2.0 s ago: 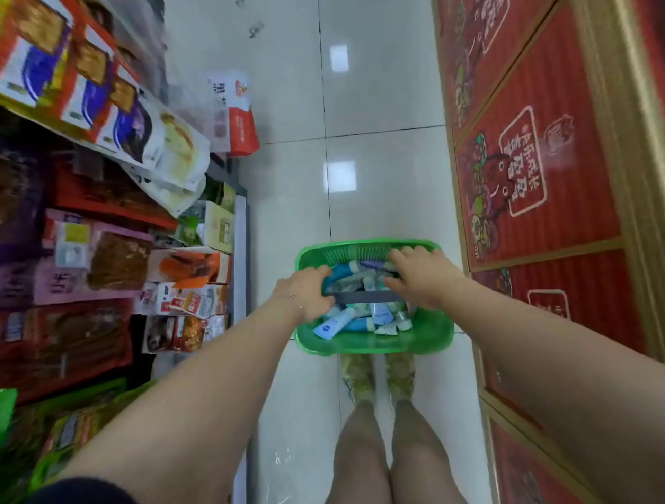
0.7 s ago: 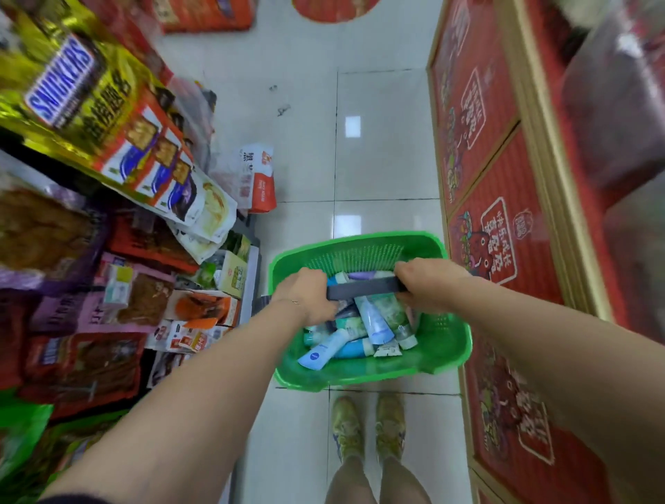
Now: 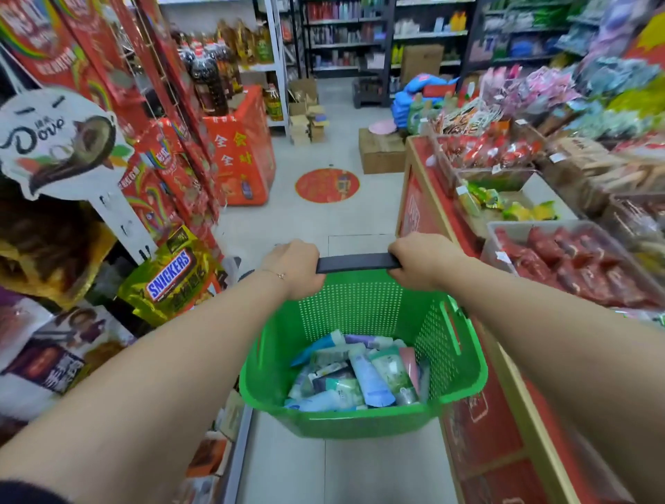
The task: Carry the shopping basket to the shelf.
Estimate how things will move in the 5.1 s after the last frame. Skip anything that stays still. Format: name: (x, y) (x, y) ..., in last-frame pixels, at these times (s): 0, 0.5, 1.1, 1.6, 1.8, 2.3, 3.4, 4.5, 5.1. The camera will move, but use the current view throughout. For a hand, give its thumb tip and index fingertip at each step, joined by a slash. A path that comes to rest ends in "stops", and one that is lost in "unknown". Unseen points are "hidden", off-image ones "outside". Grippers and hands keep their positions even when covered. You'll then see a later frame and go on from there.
green shopping basket: (362, 351) (380, 249) (355, 157) (339, 120) (337, 109) (328, 87) (325, 55) (339, 39) (353, 32)
light blue Nivea cleanser tube: (370, 378) (390, 256) (360, 153) (340, 114) (340, 103) (330, 81) (326, 49) (338, 34) (352, 28)
green Pure Fountain cleanser tube: (393, 373) (410, 250) (373, 149) (350, 111) (348, 99) (336, 78) (331, 47) (341, 34) (355, 28)
light green Pure Fountain cleanser tube: (346, 389) (365, 277) (346, 175) (331, 133) (331, 121) (323, 96) (322, 59) (334, 42) (349, 35)
left hand: (320, 269)/(311, 268) (339, 167)/(329, 172) (326, 102)/(319, 104) (319, 80)/(315, 80) (316, 74)/(312, 77) (311, 63)/(307, 63) (314, 41)/(312, 41) (334, 26)/(332, 26) (352, 21)/(350, 21)
right hand: (389, 262)/(397, 262) (395, 162)/(401, 164) (367, 96)/(371, 97) (350, 75)/(353, 79) (345, 70)/(347, 72) (335, 58)/(337, 61) (331, 39)/(332, 40) (347, 26)/(348, 26) (363, 21)/(364, 20)

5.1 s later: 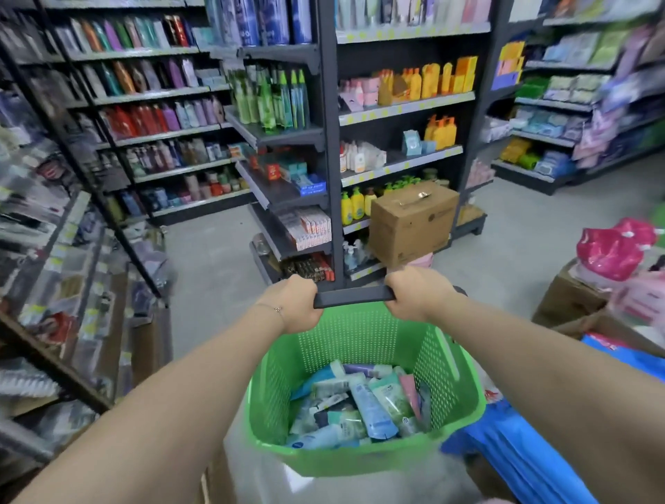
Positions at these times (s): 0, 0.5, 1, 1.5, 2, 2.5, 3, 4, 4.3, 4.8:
green shopping basket: (364, 385) (353, 247) (386, 167) (405, 128) (434, 120) (455, 113) (450, 115) (452, 108) (441, 119) (435, 132)
light blue Nivea cleanser tube: (372, 410) (361, 289) (388, 200) (407, 155) (431, 144) (451, 136) (447, 138) (449, 131) (441, 142) (435, 157)
green Pure Fountain cleanser tube: (394, 402) (378, 284) (402, 197) (418, 153) (442, 141) (460, 130) (455, 131) (457, 122) (449, 133) (443, 148)
light green Pure Fountain cleanser tube: (347, 423) (342, 293) (373, 205) (394, 158) (422, 148) (445, 141) (440, 143) (443, 138) (436, 149) (430, 164)
left hand: (319, 306)/(309, 307) (339, 203)/(332, 206) (373, 125)/(364, 126) (396, 92)/(390, 93) (416, 91)/(410, 93) (425, 97)/(419, 98) (419, 101)/(415, 102) (411, 101)/(407, 99) (399, 108)/(396, 107) (397, 130)/(391, 122)
right hand: (388, 296)/(394, 296) (388, 204)/(393, 207) (410, 123)/(416, 124) (430, 88)/(432, 90) (442, 89)/(447, 89) (448, 91)/(451, 92) (439, 96)/(442, 96) (428, 96)/(432, 93) (420, 105)/(416, 103) (418, 124)/(408, 118)

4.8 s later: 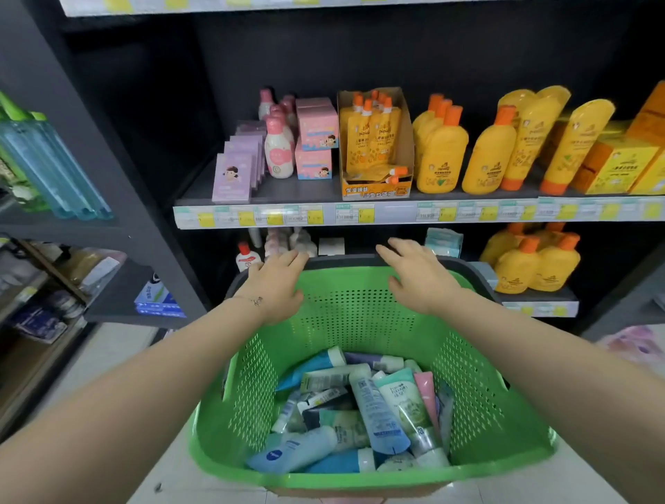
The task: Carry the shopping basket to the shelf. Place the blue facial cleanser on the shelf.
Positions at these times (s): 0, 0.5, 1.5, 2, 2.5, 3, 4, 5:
light blue Nivea cleanser tube: (378, 414) (376, 410) (363, 371) (341, 303) (313, 204) outside outside outside
left hand: (301, 288)/(307, 251) (355, 388)/(357, 370) (360, 358)/(358, 358) (334, 280)/(338, 276) (315, 250)/(296, 215) (200, 41)/(185, 12) outside outside
right hand: (393, 275)/(379, 243) (378, 358)/(377, 364) (394, 317)/(371, 319) (341, 311)/(340, 283) (312, 215)/(313, 193) (202, 5)/outside outside outside

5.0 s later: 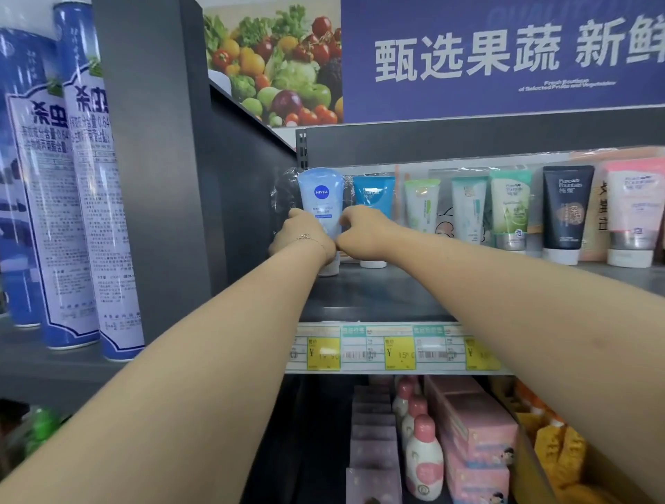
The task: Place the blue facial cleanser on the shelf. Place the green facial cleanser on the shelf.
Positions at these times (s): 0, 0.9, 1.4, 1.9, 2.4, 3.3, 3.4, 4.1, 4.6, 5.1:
left hand: (333, 242)/(299, 223) (418, 239)/(408, 235) (632, 367)/(591, 340) outside outside outside outside outside outside outside
right hand: (338, 241)/(336, 232) (481, 247)/(485, 249) outside outside outside outside outside outside outside outside

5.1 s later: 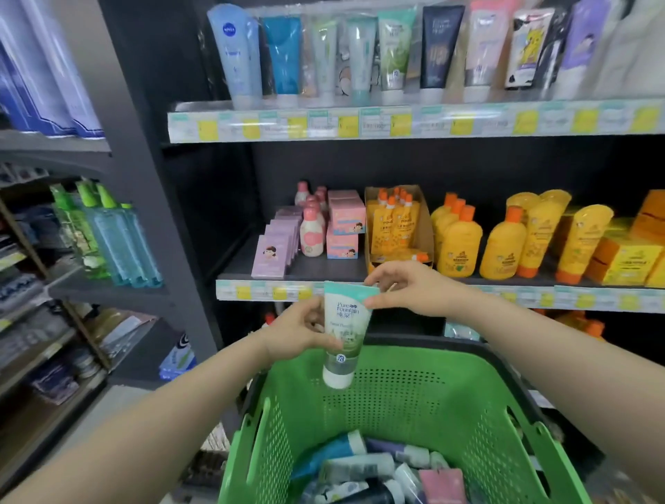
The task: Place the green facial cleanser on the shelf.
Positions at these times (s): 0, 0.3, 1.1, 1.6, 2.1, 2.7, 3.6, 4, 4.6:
green Pure Fountain cleanser tube: (344, 333) (335, 271) (362, 107) outside (400, 9) (399, 53) stops
left hand: (342, 350)/(343, 309) (329, 292)/(329, 267) (364, 144)/(355, 117) (396, 29)/(387, 0) (406, 37)/(384, 14) (398, 72)/(390, 57) (376, 41)/(378, 32) (367, 139)/(368, 125) (357, 320)/(356, 307)
right hand: (363, 301)/(362, 288) (352, 293)/(355, 280) (373, 135)/(380, 129) (409, 15)/(418, 13) (413, 27)/(404, 33) (412, 70)/(406, 77) (397, 33)/(404, 45) (378, 128)/(385, 129) (365, 312)/(369, 310)

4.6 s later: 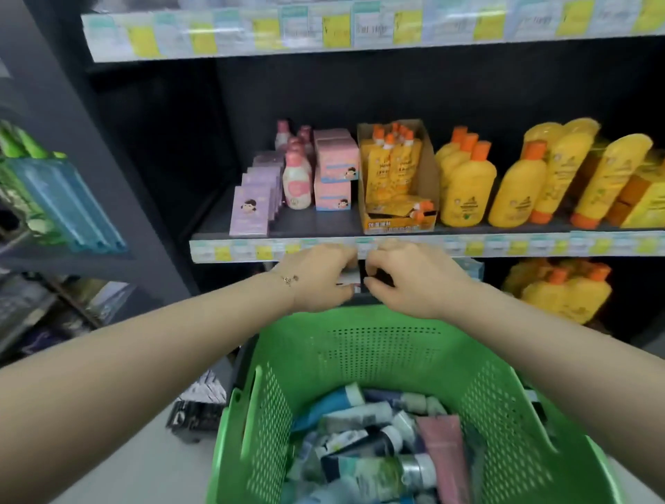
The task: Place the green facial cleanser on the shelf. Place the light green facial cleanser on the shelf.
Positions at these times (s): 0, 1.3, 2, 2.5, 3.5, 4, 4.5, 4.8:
light green Pure Fountain cleanser tube: (384, 477) (384, 477) (384, 445) (373, 383) (366, 176) outside outside outside
left hand: (354, 283)/(352, 267) (362, 474)/(360, 461) (374, 431)/(375, 417) (380, 370)/(381, 361) (371, 219)/(361, 163) (402, 22)/outside outside outside
right hand: (363, 274)/(367, 270) (380, 389)/(382, 387) (394, 392)/(390, 389) (372, 406)/(376, 389) (364, 197)/(362, 166) (402, 2)/outside outside outside

